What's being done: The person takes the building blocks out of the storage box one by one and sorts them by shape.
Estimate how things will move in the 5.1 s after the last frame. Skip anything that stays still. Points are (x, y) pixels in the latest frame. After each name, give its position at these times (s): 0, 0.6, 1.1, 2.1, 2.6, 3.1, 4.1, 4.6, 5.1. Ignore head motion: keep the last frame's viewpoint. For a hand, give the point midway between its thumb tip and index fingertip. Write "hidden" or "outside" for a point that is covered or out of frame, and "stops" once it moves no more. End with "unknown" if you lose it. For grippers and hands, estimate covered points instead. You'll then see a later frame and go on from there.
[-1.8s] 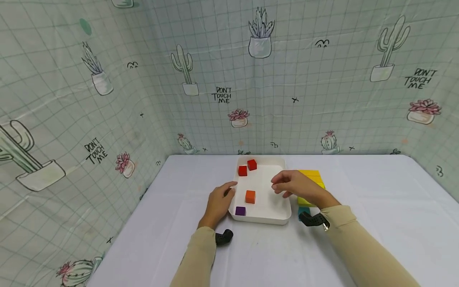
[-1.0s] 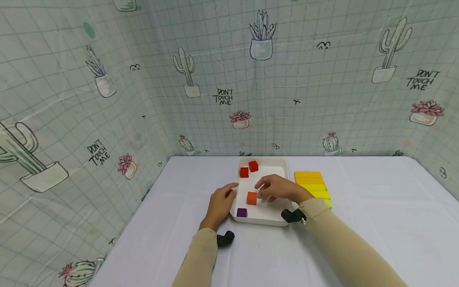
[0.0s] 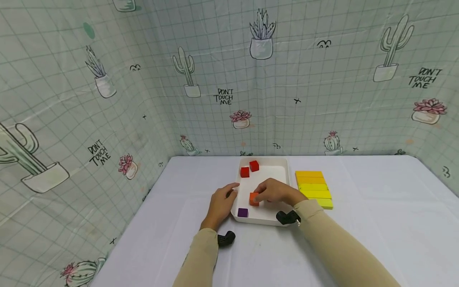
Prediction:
orange cube block: (253, 199) (255, 197) (262, 187) (287, 189) (299, 192) (310, 200) (320, 217) (319, 217) (318, 214)
right hand: (255, 198) (257, 195) (262, 185) (288, 187) (300, 187) (310, 195) (320, 212) (318, 213) (324, 201)

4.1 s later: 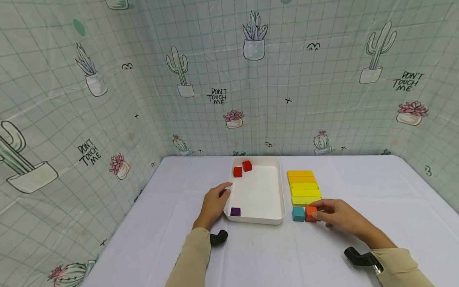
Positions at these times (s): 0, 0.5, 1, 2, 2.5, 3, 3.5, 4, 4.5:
purple cube block: (235, 211) (235, 211) (235, 211) (235, 211) (235, 211) (235, 211) (237, 211) (244, 204) (249, 199)
right hand: (310, 209) (309, 210) (315, 199) (257, 191) (243, 202) (238, 210) (241, 211) (246, 204) (250, 198)

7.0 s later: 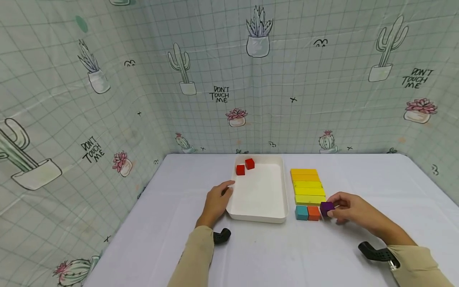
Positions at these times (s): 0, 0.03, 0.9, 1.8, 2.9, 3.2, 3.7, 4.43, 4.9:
right hand: (326, 207) (326, 207) (325, 211) (323, 212) (295, 175) (283, 170) (268, 168) (251, 167) (246, 166)

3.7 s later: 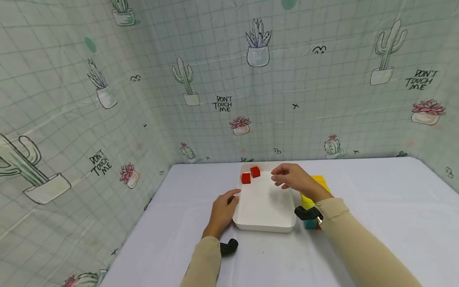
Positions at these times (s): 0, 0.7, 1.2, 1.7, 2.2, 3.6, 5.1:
red cube block: (246, 179) (246, 179) (246, 179) (245, 178) (247, 181) (252, 175) (290, 192)
right hand: (273, 175) (256, 174) (250, 173) (250, 177) (250, 180) (255, 173) (292, 187)

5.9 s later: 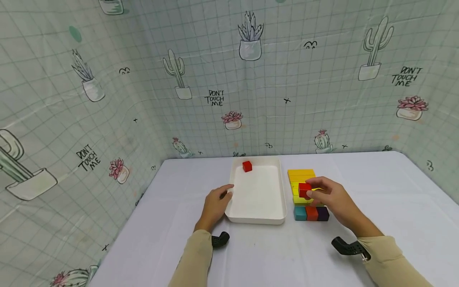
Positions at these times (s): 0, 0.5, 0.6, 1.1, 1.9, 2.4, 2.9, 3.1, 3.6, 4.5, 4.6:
red cube block: (305, 191) (320, 196) (323, 198) (334, 203) (334, 210) stops
right hand: (306, 186) (322, 190) (324, 192) (334, 198) (335, 205) (334, 207) (334, 207) (334, 207) (333, 207) (337, 191) (338, 189)

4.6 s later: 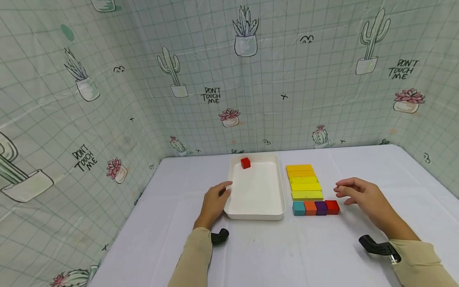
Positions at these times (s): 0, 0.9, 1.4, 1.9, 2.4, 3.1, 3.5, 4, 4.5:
right hand: (336, 184) (305, 188) (285, 166) (269, 161) (259, 160) (252, 160) (250, 163) stops

